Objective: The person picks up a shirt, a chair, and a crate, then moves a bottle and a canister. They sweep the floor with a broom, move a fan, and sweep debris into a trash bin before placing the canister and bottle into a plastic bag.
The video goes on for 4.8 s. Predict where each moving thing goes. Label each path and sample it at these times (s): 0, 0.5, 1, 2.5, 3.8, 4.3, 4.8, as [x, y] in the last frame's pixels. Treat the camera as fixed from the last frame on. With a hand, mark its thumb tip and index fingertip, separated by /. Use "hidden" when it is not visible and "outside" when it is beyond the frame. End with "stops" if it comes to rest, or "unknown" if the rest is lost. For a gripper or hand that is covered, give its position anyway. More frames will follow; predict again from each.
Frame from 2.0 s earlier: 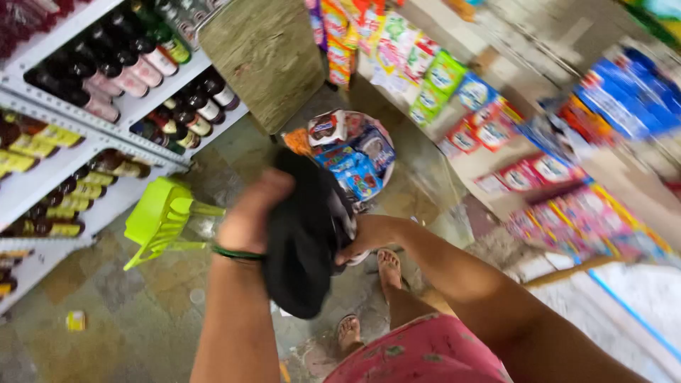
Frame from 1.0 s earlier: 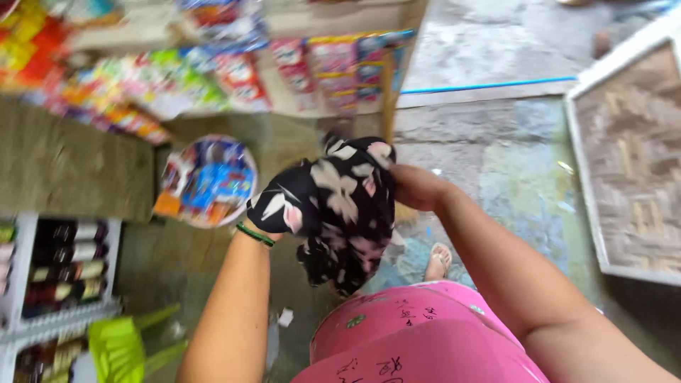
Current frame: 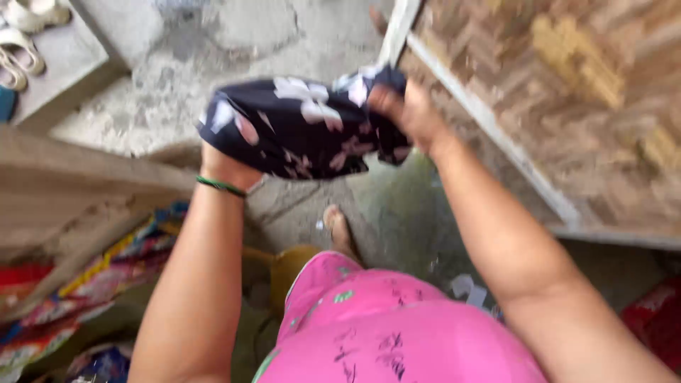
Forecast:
black floral shirt: [305, 126] [277, 52] outside outside outside outside hidden
left hand: [240, 105]/[279, 101] outside outside outside outside outside [367, 109]/[374, 125]
right hand: [376, 97]/[372, 81] outside outside outside outside outside [355, 112]/[388, 129]

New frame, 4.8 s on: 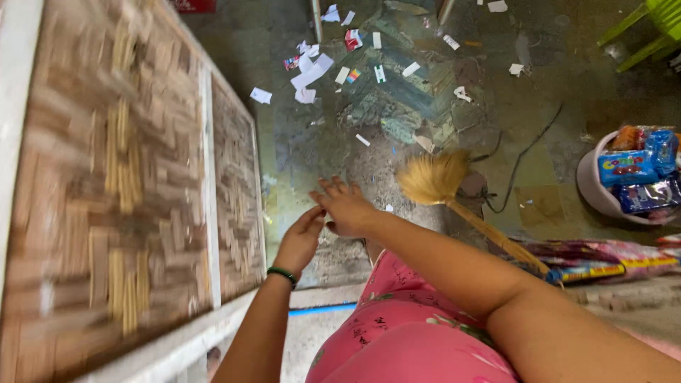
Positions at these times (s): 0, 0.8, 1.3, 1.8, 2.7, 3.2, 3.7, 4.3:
small lime green plastic chair: [651, 29] [651, 29] [651, 29] [651, 29] [651, 29] [651, 29] [651, 29] [627, 34]
left hand: [321, 221]/[322, 208] [419, 43]/[419, 44] [497, 8]/[501, 11] outside outside outside outside outside
right hand: [331, 229]/[313, 193] [424, 50]/[434, 12] [495, 7]/outside outside outside outside outside outside

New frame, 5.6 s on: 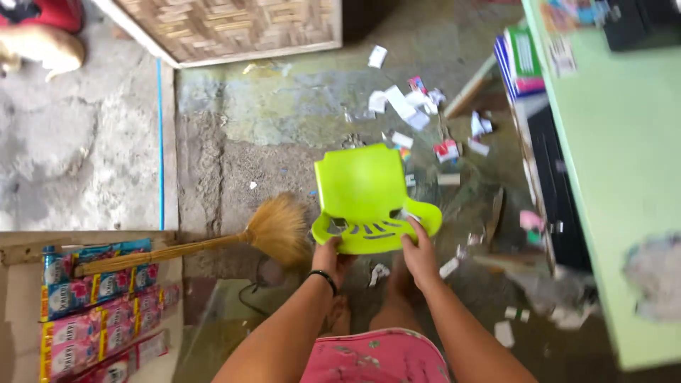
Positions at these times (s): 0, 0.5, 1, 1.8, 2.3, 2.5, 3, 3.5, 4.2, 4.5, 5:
small lime green plastic chair: [367, 199] [260, 104] [83, 36] outside outside outside outside outside outside outside outside
left hand: [338, 238]/[337, 232] [254, 145]/[249, 144] [109, 81]/[116, 83] outside outside outside outside outside outside outside outside
right hand: [404, 235]/[409, 218] [305, 102]/[308, 76] [101, 46]/[110, 49] outside outside outside outside outside outside outside outside

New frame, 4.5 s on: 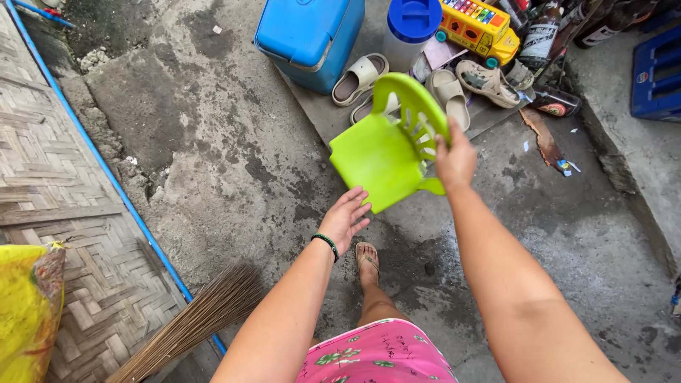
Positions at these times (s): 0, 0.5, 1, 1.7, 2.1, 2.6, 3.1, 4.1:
small lime green plastic chair: [388, 147] [406, 144] [335, 233] hidden hidden hidden hidden hidden
left hand: [358, 198]/[362, 188] [347, 206]/[344, 194] [236, 308]/[237, 296] outside outside outside outside outside
right hand: [438, 135]/[449, 113] [393, 167]/[399, 131] [246, 334]/[218, 327] outside outside outside outside outside

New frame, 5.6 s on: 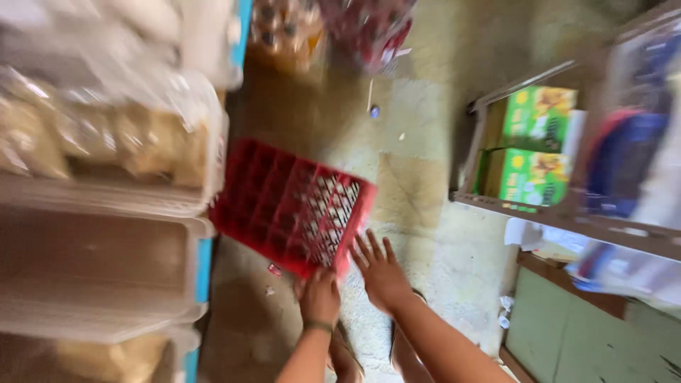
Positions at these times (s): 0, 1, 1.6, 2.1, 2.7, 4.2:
empty red Coca-Cola crate: [293, 209] outside outside outside outside outside
left hand: [333, 285]/[335, 277] outside outside outside outside outside
right hand: [374, 278]/[353, 244] outside outside outside outside outside

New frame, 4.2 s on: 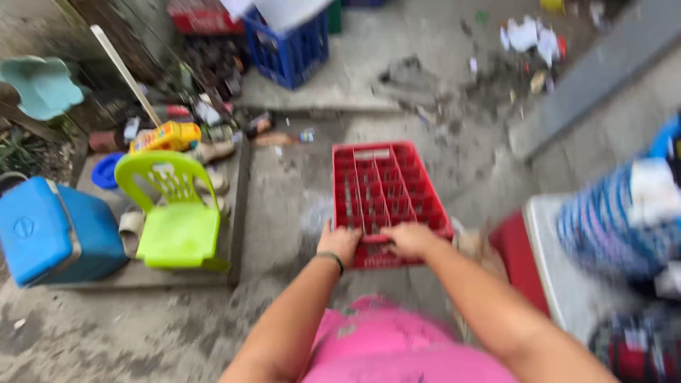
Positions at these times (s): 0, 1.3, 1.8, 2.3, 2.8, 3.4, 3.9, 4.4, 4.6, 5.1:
empty red Coca-Cola crate: [386, 199] outside outside outside [164, 1] hidden hidden hidden hidden hidden
left hand: [351, 251]/[357, 239] [218, 56]/[218, 52] [207, 33]/[206, 31] [222, 44]/[211, 40] [215, 70]/[197, 71] [296, 160]/[278, 180] [324, 299]/[320, 342] outside outside outside
right hand: [386, 253]/[383, 239] [238, 46]/[233, 46] [223, 30]/[222, 29] [219, 38]/[212, 40] [224, 73]/[206, 76] [297, 157]/[292, 175] [319, 294]/[324, 322] outside outside outside

